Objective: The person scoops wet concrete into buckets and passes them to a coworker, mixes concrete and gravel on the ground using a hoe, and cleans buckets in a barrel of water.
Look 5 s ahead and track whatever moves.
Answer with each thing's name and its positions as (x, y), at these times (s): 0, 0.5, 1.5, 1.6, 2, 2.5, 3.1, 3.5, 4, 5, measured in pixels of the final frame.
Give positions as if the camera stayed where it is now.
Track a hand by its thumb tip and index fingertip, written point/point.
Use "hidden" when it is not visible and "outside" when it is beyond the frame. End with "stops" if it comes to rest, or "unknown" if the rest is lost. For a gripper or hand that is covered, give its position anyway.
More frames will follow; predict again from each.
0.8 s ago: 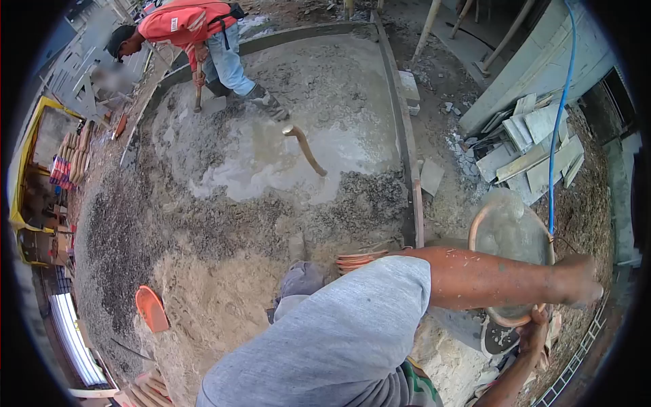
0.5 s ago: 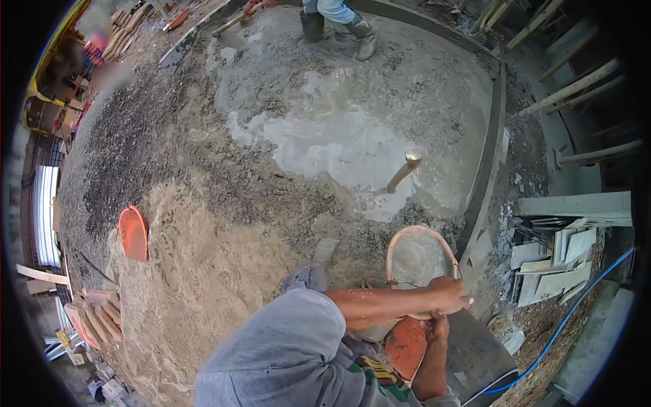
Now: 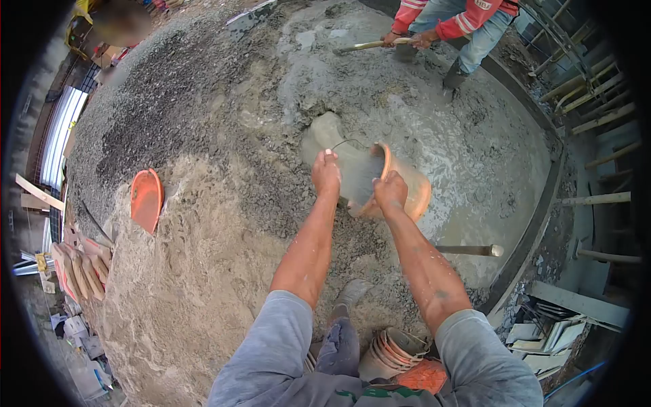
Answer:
orange bucket with wire handle: (392, 185) (475, 174) outside outside outside outside outside hidden (437, 355) (508, 217)
left hand: (328, 153)/(333, 158) (354, 171)/(365, 174) outside outside outside outside unknown
right hand: (379, 181)/(384, 181) (432, 202)/(441, 204) outside outside outside outside outside unknown

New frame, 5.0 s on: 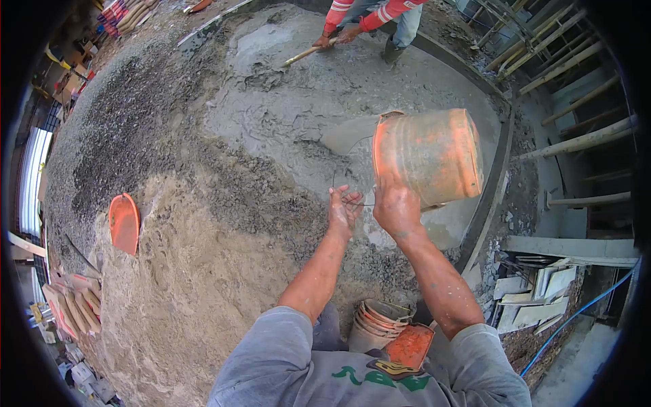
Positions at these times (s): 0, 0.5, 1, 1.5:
orange bucket with wire handle: (427, 158) (536, 403) outside (438, 397)
left hand: (332, 188)/(348, 188) (557, 371)/(546, 377) outside (462, 386)/(458, 382)
right hand: (383, 189)/(387, 187) outside outside (446, 389)/(441, 390)

